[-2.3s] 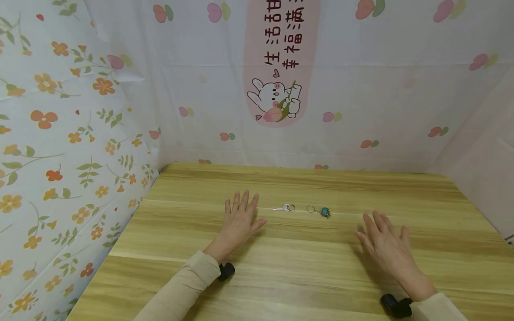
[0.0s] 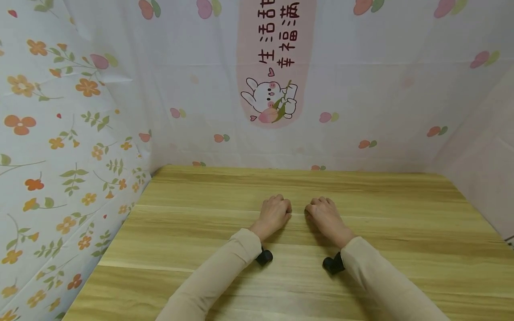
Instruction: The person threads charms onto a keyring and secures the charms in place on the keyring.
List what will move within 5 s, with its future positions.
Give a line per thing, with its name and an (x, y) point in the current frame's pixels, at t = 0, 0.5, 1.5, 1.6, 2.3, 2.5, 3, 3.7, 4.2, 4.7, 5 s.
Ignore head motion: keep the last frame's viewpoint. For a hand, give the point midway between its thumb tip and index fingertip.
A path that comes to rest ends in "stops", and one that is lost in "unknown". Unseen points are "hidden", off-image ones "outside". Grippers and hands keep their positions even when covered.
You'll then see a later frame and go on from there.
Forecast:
silver key with small ring: hidden hidden (295, 219) (296, 220) (302, 226) stops
keyring with teal charm: hidden hidden (309, 223) (310, 225) (310, 232) (311, 233) (310, 234) (311, 237) stops
left hand: (293, 215) (293, 214) (297, 213) (298, 214) (304, 221) stops

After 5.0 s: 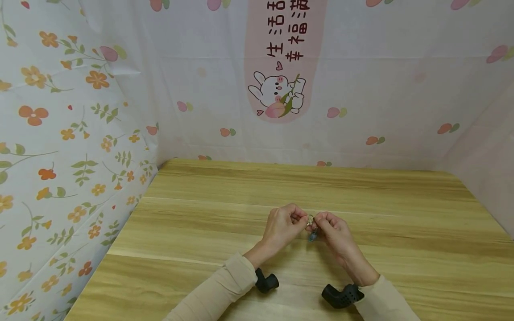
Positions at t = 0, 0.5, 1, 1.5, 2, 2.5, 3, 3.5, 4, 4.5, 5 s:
silver key with small ring: (310, 223) (310, 222) (309, 228) (309, 228) (313, 231) (313, 232) (314, 232) (314, 233) (314, 233) hidden hidden
keyring with teal charm: (314, 234) (316, 234) (322, 239) (325, 241) (326, 243) (327, 244) (327, 244) (326, 244) hidden hidden hidden
left hand: (310, 219) (311, 217) (312, 224) (313, 224) (315, 231) stops

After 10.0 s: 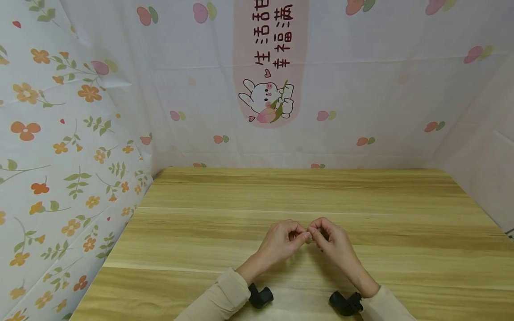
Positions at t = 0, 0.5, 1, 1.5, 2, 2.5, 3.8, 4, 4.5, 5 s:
silver key with small ring: hidden hidden hidden hidden hidden hidden (304, 230) (301, 229) (299, 233) (297, 242)
left hand: (312, 239) (311, 239) (311, 239) (310, 240) (311, 240) (311, 241) (307, 226) (303, 224) (301, 230) (300, 241)
right hand: (313, 231) (313, 231) (313, 232) (312, 233) (313, 233) (313, 233) (312, 234) (314, 236) (320, 240) (321, 248)

